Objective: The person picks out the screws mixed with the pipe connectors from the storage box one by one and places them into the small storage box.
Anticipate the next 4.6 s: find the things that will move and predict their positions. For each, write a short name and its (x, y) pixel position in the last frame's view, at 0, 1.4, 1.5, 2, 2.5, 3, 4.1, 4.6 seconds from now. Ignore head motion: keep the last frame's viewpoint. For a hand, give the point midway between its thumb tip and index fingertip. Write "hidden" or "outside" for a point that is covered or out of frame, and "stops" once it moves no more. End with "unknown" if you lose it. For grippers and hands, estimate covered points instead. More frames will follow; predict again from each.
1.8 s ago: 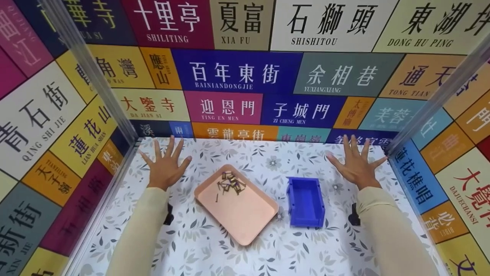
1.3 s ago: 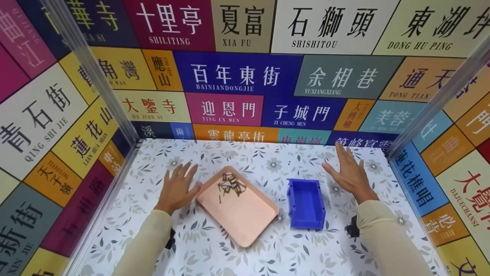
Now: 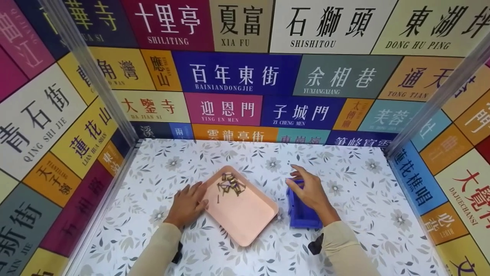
right hand: (292, 169) (247, 178) (244, 179) (229, 181) (223, 188) (223, 192) (224, 192) (227, 191)

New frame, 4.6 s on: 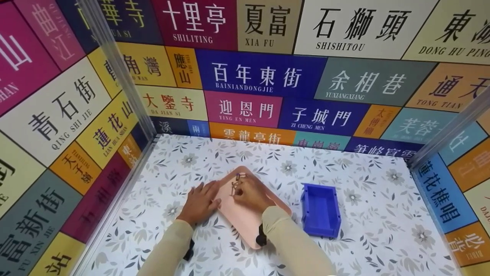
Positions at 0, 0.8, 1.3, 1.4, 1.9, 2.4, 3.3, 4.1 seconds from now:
small dark screw: hidden hidden hidden hidden (261, 187) (274, 184) (311, 186) (322, 191)
right hand: (241, 191) (242, 189) (252, 184) (255, 183) (267, 182) (280, 181) (318, 185) (329, 189)

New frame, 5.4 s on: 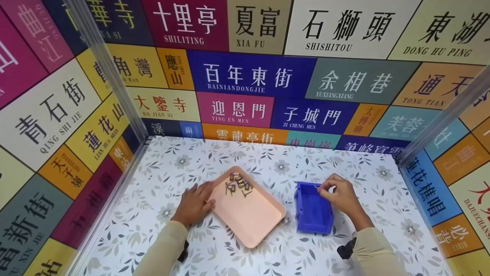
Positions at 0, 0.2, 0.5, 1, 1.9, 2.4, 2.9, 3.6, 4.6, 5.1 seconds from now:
small dark screw: (317, 188) (317, 188) (317, 189) (308, 208) stops
right hand: (323, 187) (324, 187) (324, 187) (319, 187) (289, 181) (274, 179) (258, 176) (241, 177) (231, 183) (231, 182)

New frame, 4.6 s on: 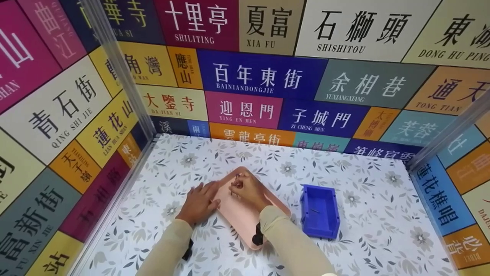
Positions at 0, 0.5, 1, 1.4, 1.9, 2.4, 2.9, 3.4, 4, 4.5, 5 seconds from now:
small dark screw: hidden hidden hidden hidden hidden hidden (248, 175) (269, 171) (294, 172) (313, 178) (322, 187)
right hand: (236, 183) (237, 182) (238, 184) (239, 184) (239, 182) (243, 176) (253, 173) (274, 170) (300, 171) (318, 177) (327, 185)

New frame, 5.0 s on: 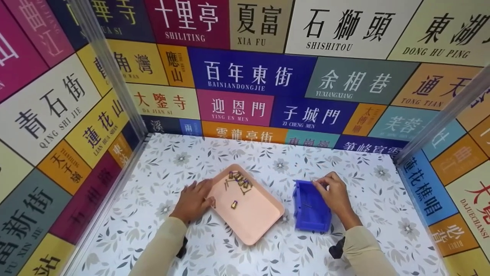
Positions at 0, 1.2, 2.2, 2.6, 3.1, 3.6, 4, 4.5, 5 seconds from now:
small dark screw: (313, 182) (313, 185) (309, 195) (308, 199) stops
right hand: (319, 180) (320, 182) (274, 175) (252, 177) (233, 181) (226, 187) (221, 193) (219, 197) (220, 197)

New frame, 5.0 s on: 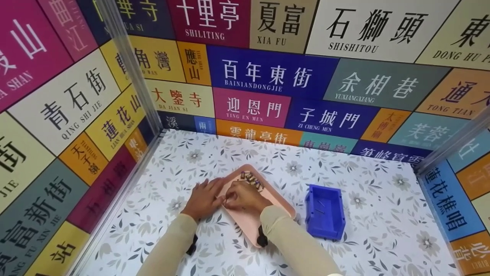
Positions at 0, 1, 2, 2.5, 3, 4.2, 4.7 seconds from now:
small dark screw: (225, 200) (233, 198) (265, 183) (290, 181) (314, 181) (331, 185) (332, 186)
right hand: (231, 197) (239, 194) (271, 181) (295, 178) (319, 179) (337, 183) (337, 184)

